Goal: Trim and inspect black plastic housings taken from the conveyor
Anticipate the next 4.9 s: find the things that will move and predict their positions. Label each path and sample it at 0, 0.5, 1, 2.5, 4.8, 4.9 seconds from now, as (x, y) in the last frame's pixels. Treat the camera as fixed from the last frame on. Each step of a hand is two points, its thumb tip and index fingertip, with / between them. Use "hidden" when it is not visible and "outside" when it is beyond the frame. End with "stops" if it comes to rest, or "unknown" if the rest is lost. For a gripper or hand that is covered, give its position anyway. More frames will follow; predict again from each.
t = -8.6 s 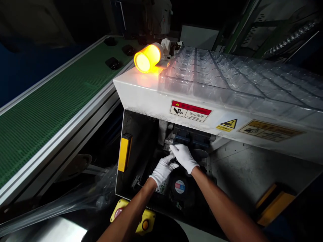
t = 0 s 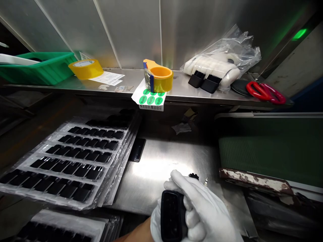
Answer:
black plastic housing: (173, 215) (174, 215) (181, 217) (182, 221) outside outside
right hand: (159, 231)/(168, 177) (165, 234)/(169, 179) (172, 228)/(172, 178) (178, 229)/(173, 187) unknown

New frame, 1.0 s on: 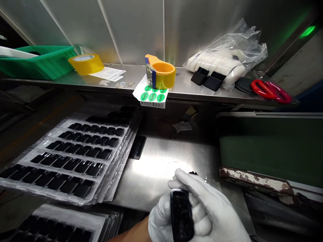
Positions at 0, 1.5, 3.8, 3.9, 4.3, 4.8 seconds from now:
black plastic housing: (182, 215) (184, 219) outside outside outside outside
right hand: (172, 225)/(173, 176) (179, 226)/(175, 185) unknown

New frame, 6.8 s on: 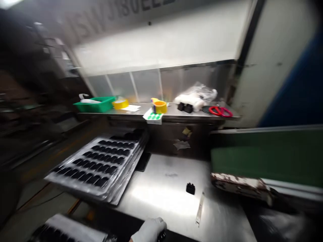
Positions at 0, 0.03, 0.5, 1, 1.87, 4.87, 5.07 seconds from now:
black plastic housing: (161, 235) (161, 237) outside (158, 216) outside (128, 181) (129, 178)
left hand: (172, 241)/(167, 239) outside/(165, 241) outside (164, 221)/(163, 208) outside/(179, 237) (130, 186)/(131, 176) (131, 182)/(131, 170)

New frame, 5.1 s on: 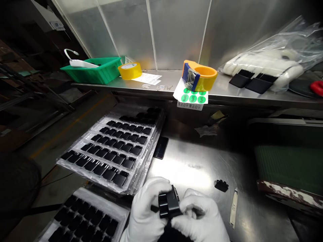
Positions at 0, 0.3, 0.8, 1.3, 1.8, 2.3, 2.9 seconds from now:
black plastic housing: (169, 203) (176, 199) (178, 201) (180, 204) (182, 207) (187, 210) (187, 210)
left hand: (172, 208)/(171, 191) (181, 217)/(171, 180) (182, 222)/(177, 182) (186, 228)/(182, 187) (190, 224)/(190, 196) (197, 235)/(194, 203) (194, 222)/(200, 210)
right hand: (167, 220)/(177, 223) (175, 217)/(178, 217) (177, 227)/(183, 223) (181, 226)/(184, 224) (181, 229)/(192, 234) (187, 230)/(193, 240) (201, 207)/(204, 229)

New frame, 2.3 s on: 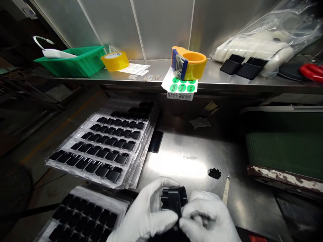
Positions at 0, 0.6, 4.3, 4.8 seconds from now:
black plastic housing: (215, 173) (215, 173) (206, 179) (244, 165)
left hand: (182, 225)/(181, 194) (181, 212)/(187, 200) (216, 191)/(203, 173) (231, 185)/(224, 169)
right hand: (174, 220)/(181, 228) (188, 197)/(192, 217) (196, 184)/(196, 176) (227, 183)/(219, 163)

